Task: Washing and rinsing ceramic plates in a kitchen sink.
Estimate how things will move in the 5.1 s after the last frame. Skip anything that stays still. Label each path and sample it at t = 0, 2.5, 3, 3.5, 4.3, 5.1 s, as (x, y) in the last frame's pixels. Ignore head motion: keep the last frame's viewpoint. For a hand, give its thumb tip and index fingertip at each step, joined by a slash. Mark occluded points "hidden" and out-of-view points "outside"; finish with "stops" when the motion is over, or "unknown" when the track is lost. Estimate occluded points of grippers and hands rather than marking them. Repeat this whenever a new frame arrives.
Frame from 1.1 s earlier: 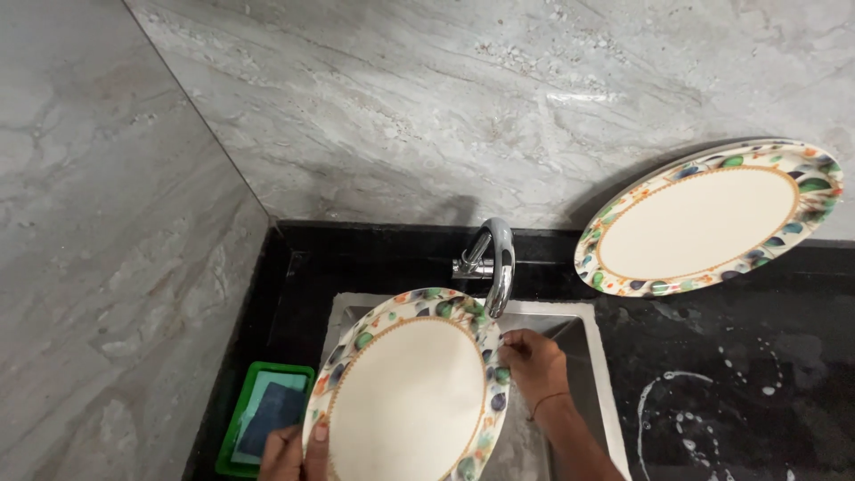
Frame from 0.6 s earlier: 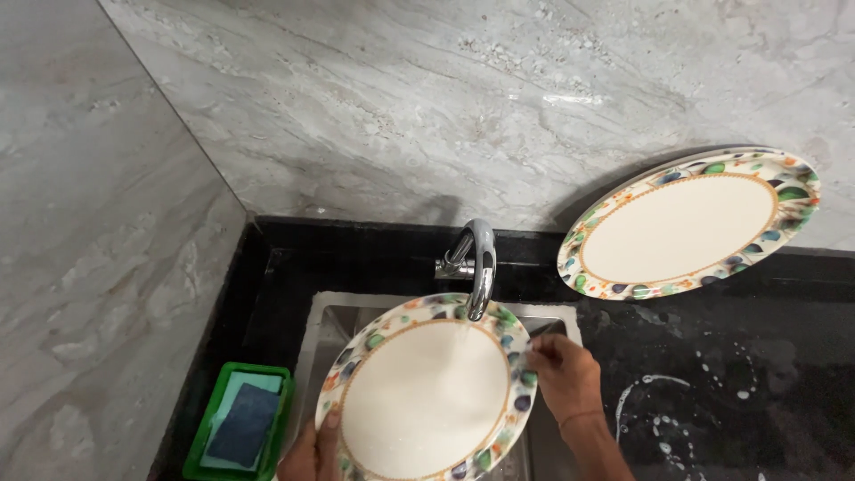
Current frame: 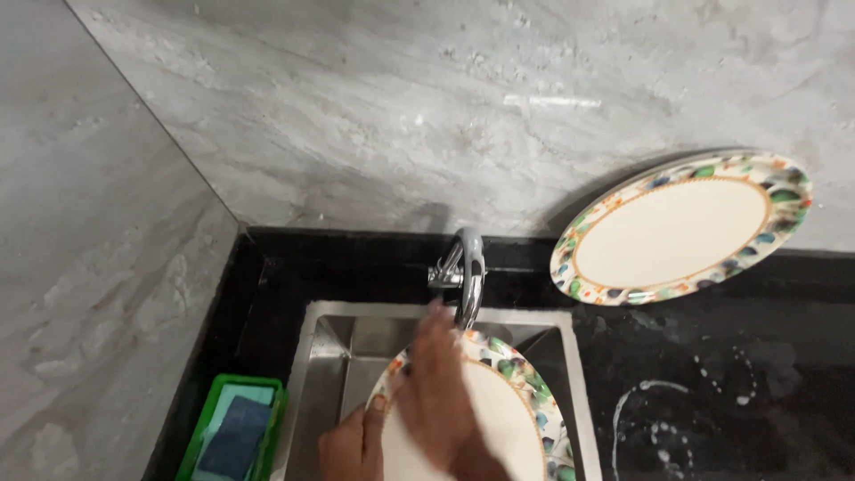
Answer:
cream plate with colorful patterned rim: (468, 430) (390, 440) (459, 426) (401, 432) (429, 424) (437, 425)
right hand: (400, 381)/(424, 333) (497, 424)/(488, 418) (558, 421)/(560, 407) (525, 416)/(510, 398) (534, 410)/(522, 396) (539, 427)/(537, 416)

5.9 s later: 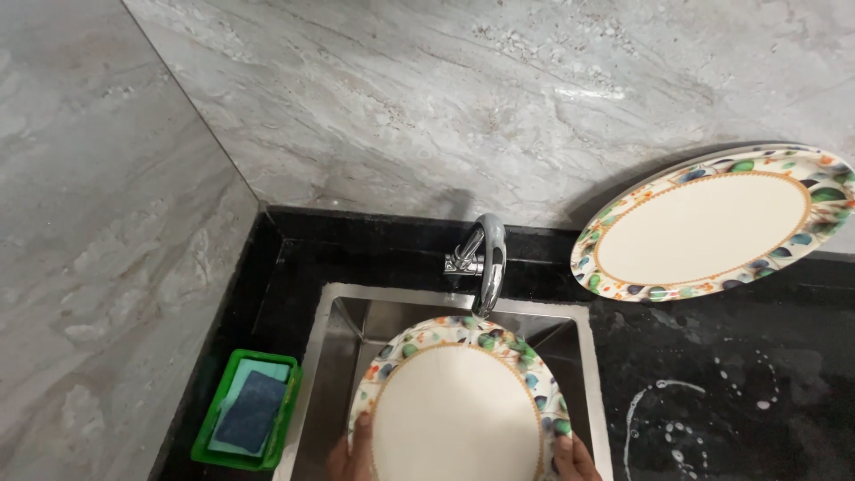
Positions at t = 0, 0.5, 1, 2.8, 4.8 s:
cream plate with colorful patterned rim: (457, 417) (481, 421) (440, 411) (463, 408) (468, 408)
left hand: (373, 412)/(378, 411) (386, 399)/(405, 397) (355, 393)/(368, 401) (355, 462)/(370, 434) (377, 439)/(401, 433)
right hand: (563, 436)/(560, 427) (466, 446)/(497, 408) unknown

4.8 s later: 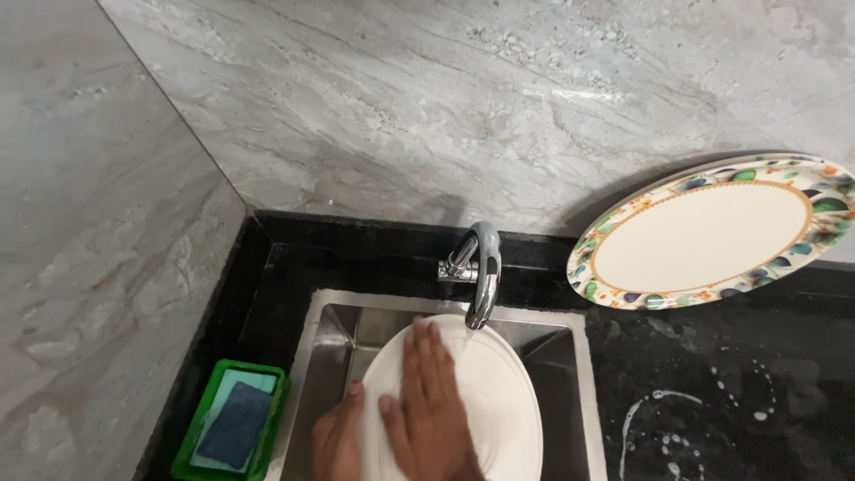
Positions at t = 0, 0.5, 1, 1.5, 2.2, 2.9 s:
cream plate with colorful patterned rim: (452, 414) (470, 399) (449, 409) (482, 403) (447, 406) (427, 409)
left hand: (357, 447)/(383, 440) (389, 358)/(414, 375) (411, 348)/(414, 373) (461, 325)/(445, 361) (344, 408)/(369, 412) (328, 417)/(314, 401)
right hand: (387, 394)/(413, 334) (401, 440)/(397, 427) (425, 399)/(424, 354) (502, 407)/(499, 379) (527, 418)/(532, 406) (505, 389)/(536, 368)

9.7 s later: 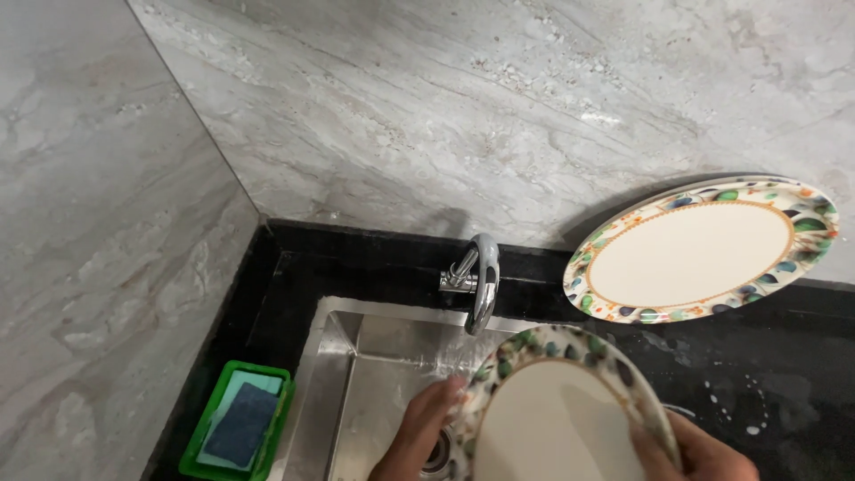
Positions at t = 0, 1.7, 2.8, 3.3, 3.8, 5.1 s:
cream plate with colorful patterned rim: (558, 428) hidden hidden hidden (476, 416) (723, 289)
right hand: (638, 428)/(643, 409) (441, 333)/(451, 334) (499, 274)/(500, 273) (501, 311)/(492, 304) (557, 368)/(542, 344) (848, 274)/outside

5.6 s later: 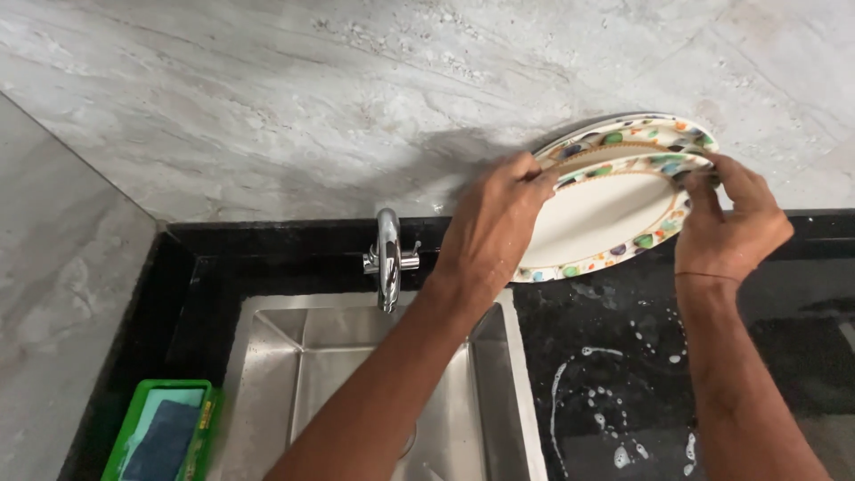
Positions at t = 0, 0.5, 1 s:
left hand: (538, 194)/(553, 177) (535, 179)/(556, 153) (492, 255)/(477, 208)
right hand: (698, 174)/(711, 154) (667, 200)/(730, 158) (576, 270)/(605, 251)

